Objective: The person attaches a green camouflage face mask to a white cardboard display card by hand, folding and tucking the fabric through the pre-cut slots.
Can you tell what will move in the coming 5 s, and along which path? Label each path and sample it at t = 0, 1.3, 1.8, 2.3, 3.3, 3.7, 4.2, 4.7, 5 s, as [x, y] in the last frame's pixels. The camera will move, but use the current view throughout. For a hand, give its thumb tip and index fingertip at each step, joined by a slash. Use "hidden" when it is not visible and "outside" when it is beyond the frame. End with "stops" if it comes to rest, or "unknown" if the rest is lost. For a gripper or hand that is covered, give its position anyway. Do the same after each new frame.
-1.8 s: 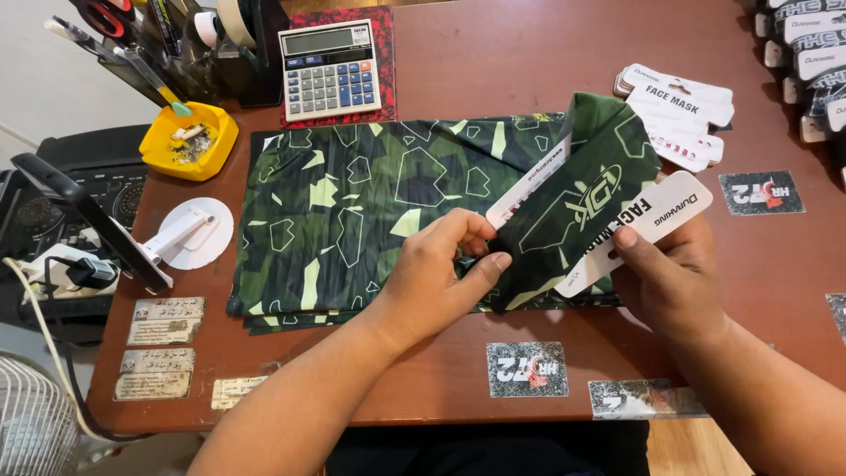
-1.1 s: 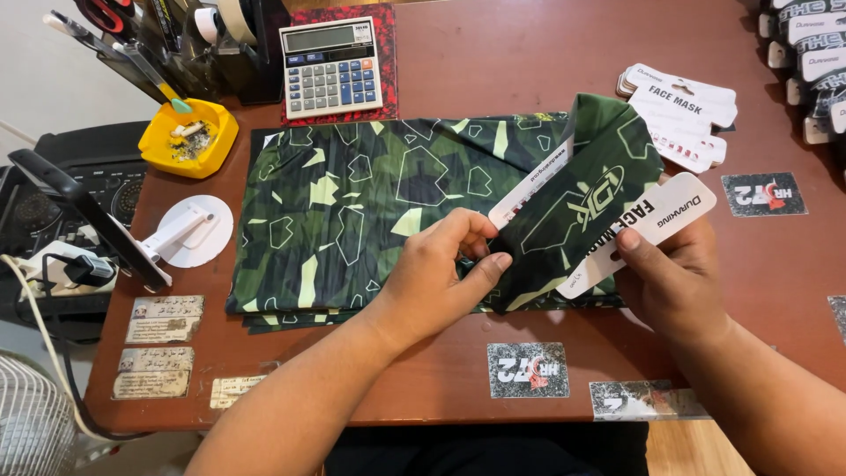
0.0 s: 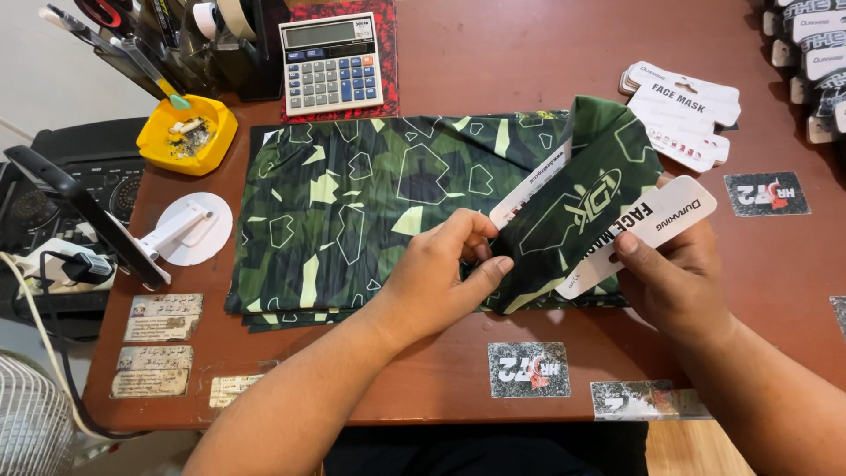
green camouflage face mask: [582, 208] [582, 207] [583, 206] [581, 210] [564, 219] [545, 235] [532, 287] [534, 324] [541, 324]
white cardboard display card: [633, 233] [633, 233] [633, 233] [633, 234] [619, 238] [598, 248] [569, 294] [571, 318] [578, 320]
left hand: [504, 265]/[492, 242] [508, 272]/[497, 245] [509, 273]/[496, 245] [501, 263]/[493, 257] [506, 265]/[506, 243] [516, 267]/[506, 219] [507, 260]/[510, 213] [487, 259]/[521, 248] [499, 273]/[507, 269]
right hand: [622, 238]/[626, 188] [623, 235]/[624, 185] [624, 236]/[633, 191] [626, 237]/[624, 194] [616, 239]/[610, 203] [598, 249]/[589, 226] [569, 285]/[569, 287] [578, 312]/[578, 314] [574, 318]/[575, 322]

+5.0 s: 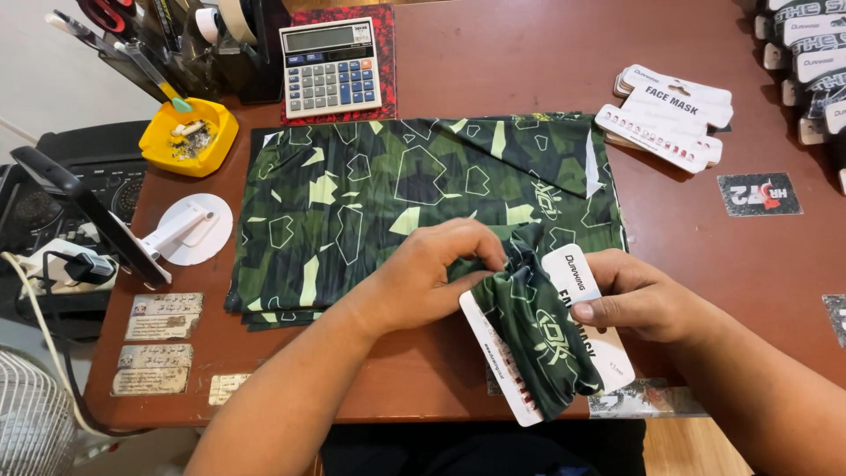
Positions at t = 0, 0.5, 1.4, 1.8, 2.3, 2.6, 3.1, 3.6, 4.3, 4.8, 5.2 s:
green camouflage face mask: [538, 324] [547, 346] [548, 344] [549, 340] [548, 335] [546, 338] [541, 334] [544, 338] stops
white cardboard display card: [575, 320] [581, 330] [574, 337] [576, 333] [575, 329] [574, 331] stops
left hand: [496, 274]/[504, 270] [494, 278]/[533, 273] [494, 266]/[490, 264] [493, 255]/[480, 263] [508, 279]/[525, 262] [504, 273]/[501, 275] [491, 262]/[478, 281] [503, 286]/[523, 274] [505, 302]/[521, 276] [489, 300]/[519, 278] [498, 304]/[517, 278]
right hand: [571, 318]/[572, 322] [581, 324]/[584, 330] [575, 324]/[550, 324] [580, 317]/[576, 322] [582, 313]/[558, 312] [578, 316]/[554, 317] [575, 317]/[543, 316] [573, 319]/[550, 319] [571, 322]/[542, 320] [566, 322]/[545, 324] [564, 328]/[546, 328]

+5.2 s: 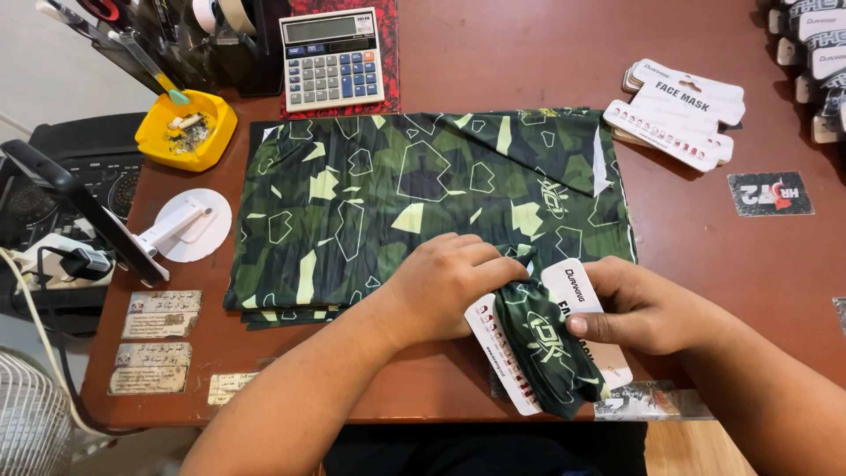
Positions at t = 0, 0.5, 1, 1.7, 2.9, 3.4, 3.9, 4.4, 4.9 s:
right hand: [568, 326]/[549, 326] [566, 329]/[552, 331] [564, 329]/[553, 329] [563, 328]/[556, 329] [558, 335]/[563, 332] [556, 337]/[560, 332] stops

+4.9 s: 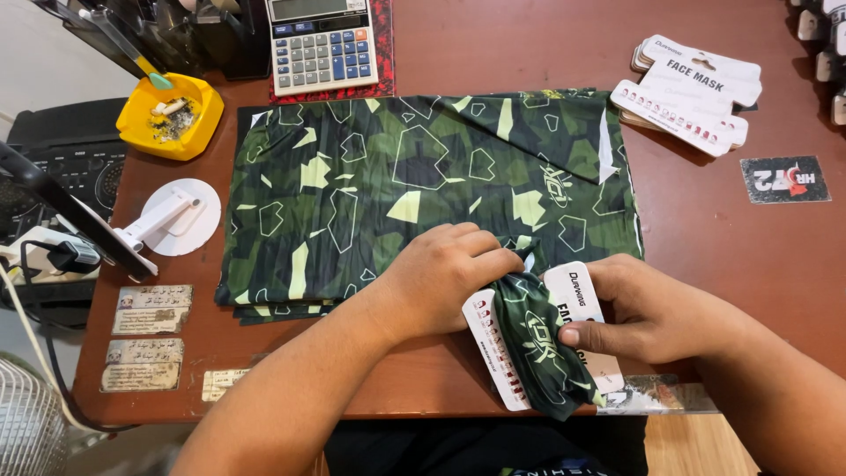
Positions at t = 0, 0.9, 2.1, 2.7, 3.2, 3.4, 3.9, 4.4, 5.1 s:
right hand: [559, 336]/[571, 327] [557, 334]/[565, 326] [556, 325]/[572, 323] [554, 333]/[570, 326] [555, 335]/[569, 323] [556, 337]/[558, 322] [555, 324]/[573, 324] [555, 328]/[568, 319] [557, 284]/[586, 308]

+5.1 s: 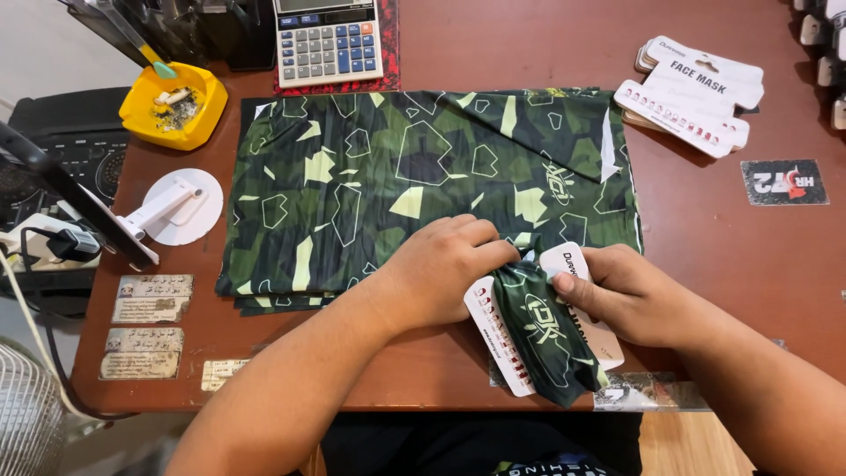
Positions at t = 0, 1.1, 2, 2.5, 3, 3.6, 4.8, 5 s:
green camouflage face mask: [545, 325] [556, 324] [550, 330] [587, 250] [593, 229] [604, 217] [619, 218] [627, 234]
white cardboard display card: [571, 313] [583, 315] [576, 330] [594, 234] [614, 200] [634, 180] [641, 187] [649, 190]
left hand: [500, 280]/[507, 265] [484, 255]/[507, 251] [524, 265]/[521, 241] [527, 298]/[558, 244] [550, 308]/[551, 223] [540, 265]/[521, 259] [545, 316]/[533, 319] [556, 348]/[534, 341]
right hand: [556, 279]/[584, 304] [571, 268]/[566, 294] [580, 290]/[553, 324] [662, 229]/[603, 220] [666, 199]/[633, 180] [686, 178]/[650, 147] [698, 170]/[661, 145] [711, 170]/[689, 137]

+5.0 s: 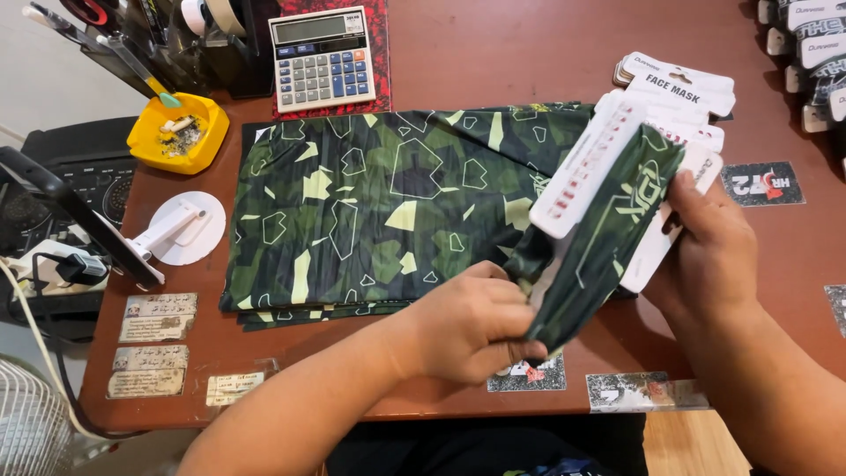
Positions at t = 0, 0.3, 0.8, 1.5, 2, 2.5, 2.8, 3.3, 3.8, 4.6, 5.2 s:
green camouflage face mask: [604, 238] [601, 237] [596, 251] [636, 259] [651, 274] [662, 274] [668, 271] [666, 297] [594, 318] [573, 321] [564, 323]
white cardboard display card: [625, 196] [617, 194] [599, 219] [623, 244] [629, 261] [639, 260] [644, 255] [653, 291] [608, 314] [601, 323] [596, 326]
left hand: [541, 351]/[521, 346] [540, 348]/[510, 337] [532, 333]/[530, 316] [541, 314]/[542, 287] [527, 276]/[536, 288] [565, 306]/[586, 306] [540, 308]/[557, 316] [524, 379]/[526, 371] [509, 269]/[530, 291] [527, 309]/[528, 293] [525, 305]/[544, 289]
right hand: [680, 175]/[658, 144] [667, 173]/[636, 158] [658, 189]/[607, 189] [704, 193]/[588, 196] [723, 207]/[603, 222] [739, 210]/[614, 233] [737, 202]/[603, 217] [730, 196]/[641, 274] [638, 273]/[654, 298] [610, 319]/[649, 335] [601, 327]/[626, 340]

